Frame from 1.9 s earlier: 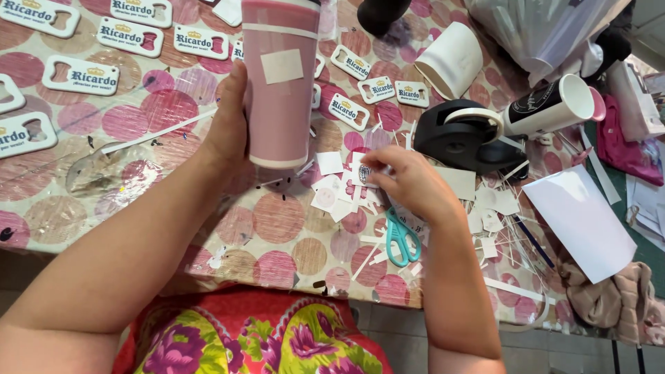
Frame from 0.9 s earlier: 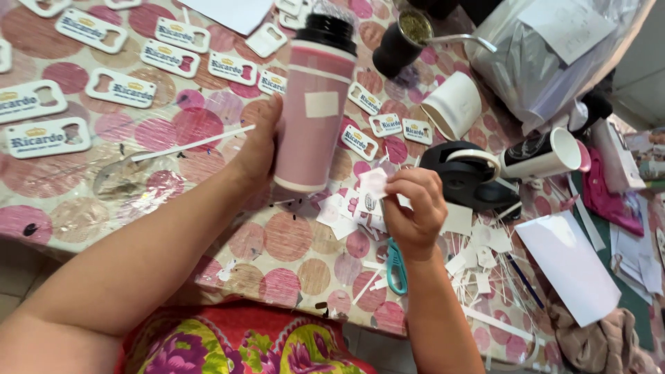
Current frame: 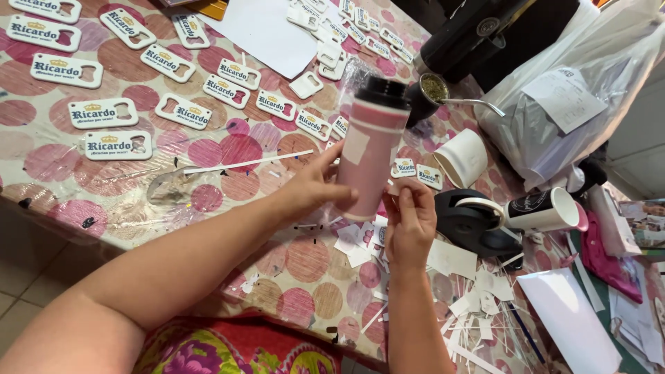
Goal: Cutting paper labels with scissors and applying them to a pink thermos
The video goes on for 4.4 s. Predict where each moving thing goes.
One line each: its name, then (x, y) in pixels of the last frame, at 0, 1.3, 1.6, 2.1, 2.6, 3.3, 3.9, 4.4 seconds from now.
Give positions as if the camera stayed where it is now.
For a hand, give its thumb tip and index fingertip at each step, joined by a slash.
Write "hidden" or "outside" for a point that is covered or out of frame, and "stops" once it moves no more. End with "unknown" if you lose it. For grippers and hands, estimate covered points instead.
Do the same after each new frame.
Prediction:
pink thermos with black top: (371, 148) (364, 151) (362, 148) (364, 152) (364, 151) (364, 151) (372, 156) (511, 194)
small square white paper label: (396, 188) (388, 195) (369, 195) (359, 195) (376, 200) (366, 206) (364, 201) (487, 232)
left hand: (359, 210)/(353, 143) (349, 175)/(358, 139) (352, 169)/(355, 135) (355, 176)/(357, 139) (355, 174)/(357, 139) (352, 174)/(356, 139) (373, 203)/(366, 147) (497, 227)/(497, 182)
right hand: (409, 191)/(406, 184) (401, 198)/(399, 181) (378, 201)/(387, 192) (370, 201)/(378, 192) (378, 217)/(370, 223) (381, 212)/(386, 219) (372, 200)/(385, 197) (524, 225)/(519, 223)

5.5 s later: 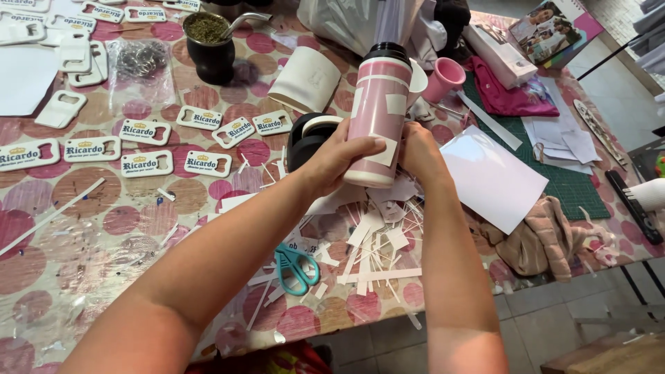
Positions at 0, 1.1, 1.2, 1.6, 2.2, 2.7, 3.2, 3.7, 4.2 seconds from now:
pink thermos with black top: (378, 116) (157, 142) (155, 145) (153, 144) (145, 146) (156, 150) (162, 148) (163, 147) (152, 145)
small square white paper label: (381, 151) (216, 207) (215, 209) (208, 213) (203, 209) (207, 206) (206, 204) (206, 202) (199, 194)
left hand: (385, 143)/(372, 120) (220, 214)/(139, 150) (220, 216)/(134, 150) (214, 219)/(124, 148) (196, 209)/(129, 140) (196, 206)/(141, 136) (200, 205)/(149, 137) (197, 203)/(147, 138) (189, 194)/(145, 136)
right hand: (391, 146)/(393, 137) (245, 203)/(244, 208) (244, 202)/(242, 209) (241, 200)/(239, 206) (233, 213)/(252, 226) (231, 202)/(232, 188) (217, 195)/(228, 193) (213, 196)/(224, 194) (196, 230)/(188, 222)

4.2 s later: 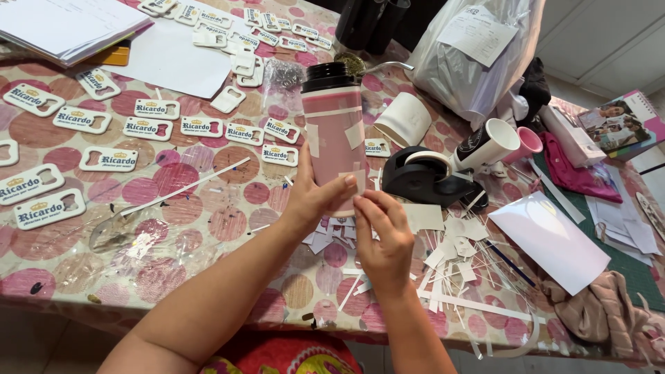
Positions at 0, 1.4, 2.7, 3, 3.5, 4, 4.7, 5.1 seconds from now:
pink thermos with black top: (335, 138) (329, 128) (319, 125) (315, 128) (336, 134) (335, 134) (343, 145) (338, 145)
left hand: (356, 179)/(322, 131) (357, 186)/(299, 129) (356, 181)/(291, 125) (351, 169)/(296, 124) (355, 181)/(318, 125) (342, 171)/(331, 137) (328, 153)/(343, 135) (334, 161)/(342, 139)
right hand: (356, 207)/(355, 198) (362, 196)/(384, 200) (358, 194)/(381, 187) (360, 192)/(385, 182) (359, 160)/(380, 164) (338, 210)/(363, 174) (309, 213)/(365, 196) (308, 214)/(356, 196)

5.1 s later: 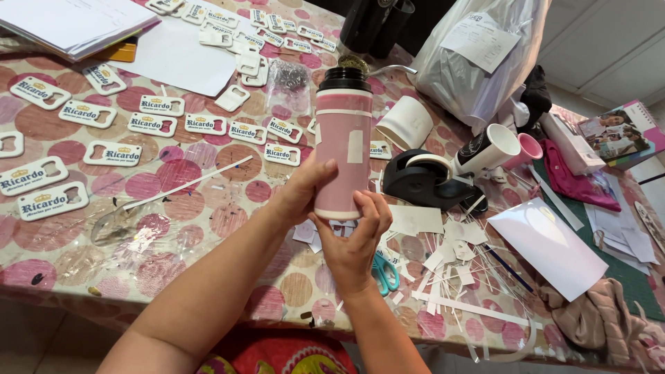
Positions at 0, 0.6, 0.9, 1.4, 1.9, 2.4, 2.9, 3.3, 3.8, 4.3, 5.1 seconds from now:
pink thermos with black top: (342, 145) (281, 142) (267, 153) (257, 151) (259, 153) (261, 150) (256, 144) (256, 140) (267, 145) (275, 147) (275, 147)
turquoise-handled scissors: (382, 268) (382, 268) (373, 248) (381, 252) (374, 276) stops
white paper strip with printed designs: (412, 219) (412, 219) (412, 219) (412, 219) (412, 219) (344, 187) (356, 189) (397, 184) (419, 178) (409, 213) (392, 236)
left hand: (338, 161)/(346, 140) (277, 160)/(293, 145) (266, 166)/(276, 145) (258, 157)/(256, 130) (259, 161)/(255, 132) (262, 164)/(255, 129) (258, 162)/(255, 132) (256, 160)/(250, 129) (273, 195)/(263, 130) (346, 218)/(354, 183) (343, 221)/(351, 213)
right hand: (311, 213)/(359, 196) (431, 281)/(434, 270) (385, 283)/(389, 273) (392, 282)/(397, 274) (373, 246)/(366, 232) (372, 230)/(370, 205) (393, 201)/(391, 196) (431, 184)/(438, 186) (438, 188)/(453, 180) (426, 217)/(433, 202) (394, 298)/(391, 284)

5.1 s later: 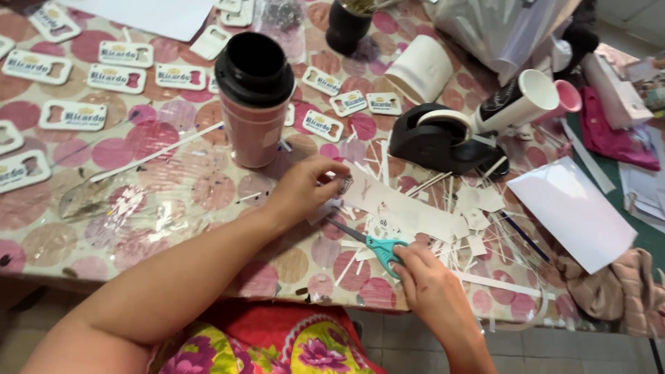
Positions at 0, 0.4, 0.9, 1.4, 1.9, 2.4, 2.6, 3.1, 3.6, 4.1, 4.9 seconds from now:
turquoise-handled scissors: (376, 246) (385, 246) (363, 237) (367, 237) (368, 238) (369, 236) (373, 237) (391, 250) (391, 256) (382, 255) (366, 246)
white paper strip with printed designs: (395, 206) (397, 197) (397, 186) (401, 187) stops
paper label with black logo: hidden hidden hidden hidden hidden (361, 191) (354, 193) (344, 193) stops
left hand: (340, 183)/(350, 174) (342, 175)/(350, 164) (352, 183)/(352, 170) (352, 187)/(354, 175) (354, 188)/(354, 174) (354, 193)/(358, 178) (344, 188)/(356, 176) (355, 200)/(354, 172) (356, 194)/(351, 184) (355, 189)/(354, 192) (359, 195)/(356, 198)
right hand: (396, 266)/(394, 251) (406, 269)/(406, 256) (363, 252)/(346, 272) (364, 252)/(348, 269) (364, 253)/(351, 271) (362, 252)/(355, 268) (366, 256)/(355, 269) (385, 271)/(375, 282) (383, 277)/(375, 283) (373, 278)/(365, 287) (357, 267)/(351, 279)

